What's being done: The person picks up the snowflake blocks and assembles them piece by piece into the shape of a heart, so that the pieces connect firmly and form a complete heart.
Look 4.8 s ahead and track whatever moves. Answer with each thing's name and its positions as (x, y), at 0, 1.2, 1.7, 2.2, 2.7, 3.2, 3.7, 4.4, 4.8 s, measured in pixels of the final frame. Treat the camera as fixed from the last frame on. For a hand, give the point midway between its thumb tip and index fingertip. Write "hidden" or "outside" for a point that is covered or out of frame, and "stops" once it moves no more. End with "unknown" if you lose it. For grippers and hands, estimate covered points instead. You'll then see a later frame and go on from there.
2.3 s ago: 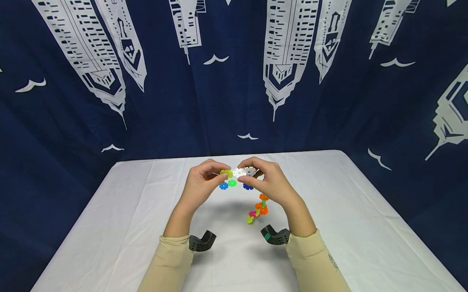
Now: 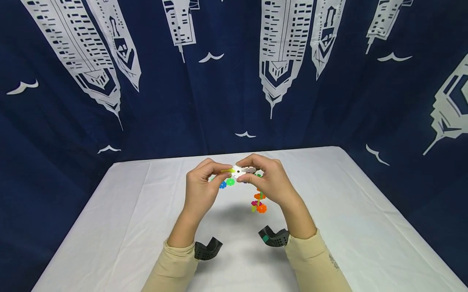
light blue snowflake block: (222, 185) (222, 185) (222, 185) (222, 185) (222, 185) (221, 190) (218, 194) (220, 186) (218, 176)
left hand: (236, 172) (229, 163) (231, 171) (230, 181) (227, 185) (228, 188) (228, 192) (228, 185) (226, 177)

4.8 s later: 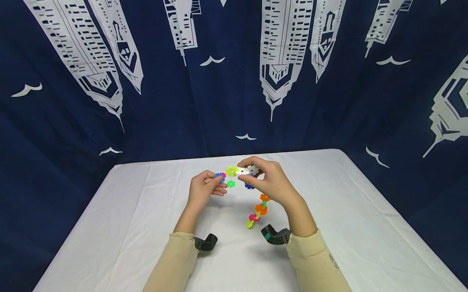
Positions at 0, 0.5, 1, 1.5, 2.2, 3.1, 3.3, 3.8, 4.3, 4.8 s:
light blue snowflake block: (219, 177) (221, 171) (221, 170) (221, 169) (221, 170) (227, 172) stops
left hand: (226, 179) (229, 173) (228, 167) (229, 166) (230, 167) (236, 170) (237, 172) (239, 171) (239, 170) (228, 163)

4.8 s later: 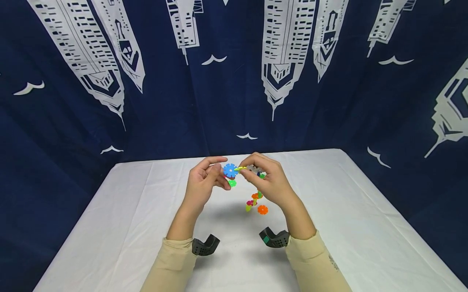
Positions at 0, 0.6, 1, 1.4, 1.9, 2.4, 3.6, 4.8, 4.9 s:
yellow snowflake block: (241, 169) (242, 168) (243, 169) (242, 170) (242, 170) (242, 170) (243, 171) (252, 170) (253, 171)
light blue snowflake block: (230, 170) (232, 170) (232, 171) (232, 172) (233, 172) (232, 173) (233, 173) (241, 171) (241, 171)
green snowflake block: hidden (217, 182) (217, 182) (217, 182) (217, 182) (219, 188) (214, 182) (222, 167) (224, 168)
left hand: (230, 163) (226, 171) (223, 177) (221, 180) (223, 181) (223, 186) (223, 182) (234, 166) (234, 167)

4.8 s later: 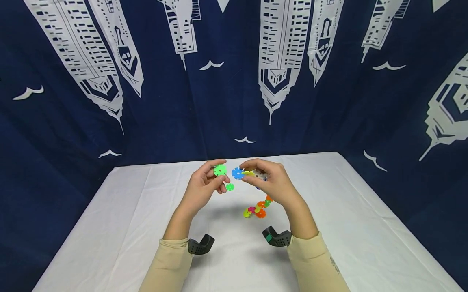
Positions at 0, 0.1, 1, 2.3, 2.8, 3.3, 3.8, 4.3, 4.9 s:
multicolored chain of snowflake blocks: (261, 177) (261, 177) (260, 177) (260, 178) (260, 178) (261, 189) stops
green snowflake block: (219, 170) (221, 171) (226, 173) (230, 178) (230, 174) stops
left hand: (231, 169) (232, 170) (236, 173) (241, 179) (240, 174) (238, 174) (235, 180) (235, 188) (234, 186)

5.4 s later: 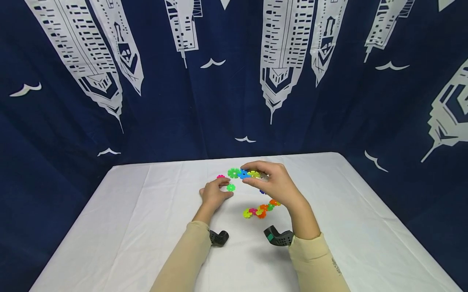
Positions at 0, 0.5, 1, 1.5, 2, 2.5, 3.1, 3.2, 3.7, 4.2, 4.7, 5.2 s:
multicolored chain of snowflake blocks: (263, 191) (262, 192) (263, 191) (263, 192) (264, 191) (265, 190) (258, 177) stops
green snowflake block: (231, 187) (233, 188) (234, 188) (230, 189) (221, 176) (221, 170) (225, 173) (226, 173) (228, 173) (231, 175) stops
left hand: (236, 186) (237, 188) (239, 189) (234, 189) (229, 178) (228, 169) (233, 172) (234, 172) (235, 173) stops

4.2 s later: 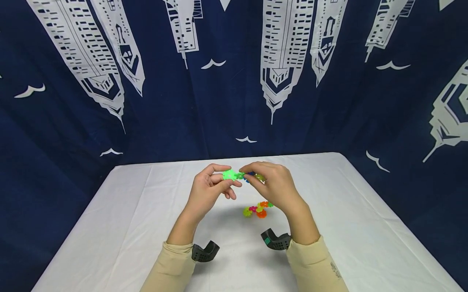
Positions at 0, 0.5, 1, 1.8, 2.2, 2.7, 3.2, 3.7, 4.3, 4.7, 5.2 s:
multicolored chain of snowflake blocks: (260, 178) (260, 177) (261, 177) (262, 190) (262, 190) (263, 190) (263, 190) (263, 191) (263, 190) (260, 177) (260, 178)
light blue snowflake block: (248, 178) (247, 177) (249, 173) (252, 177) (253, 177) (253, 178) (253, 177) (253, 178) (256, 176) stops
green snowflake block: (239, 176) (239, 174) (240, 175) (243, 170) (245, 170) (245, 171) (245, 171) (246, 172) (249, 170) (249, 172) (249, 176)
green snowflake block: (230, 174) (230, 173) (231, 175) (234, 167) (236, 168) (236, 168) (235, 169) (236, 169) (240, 167) (239, 171) (239, 174)
pink snowflake block: (221, 178) (221, 178) (221, 178) (221, 178) (221, 178) (221, 180) (218, 180) (221, 167) (221, 168) (224, 168) (227, 172)
left hand: (238, 175) (238, 174) (237, 173) (224, 176) (226, 177) (227, 180) (224, 181) (229, 168) (230, 167) (231, 167) (235, 172)
right hand: (247, 175) (246, 175) (247, 175) (251, 170) (251, 170) (252, 170) (251, 171) (253, 171) (254, 168) (246, 176) (244, 177)

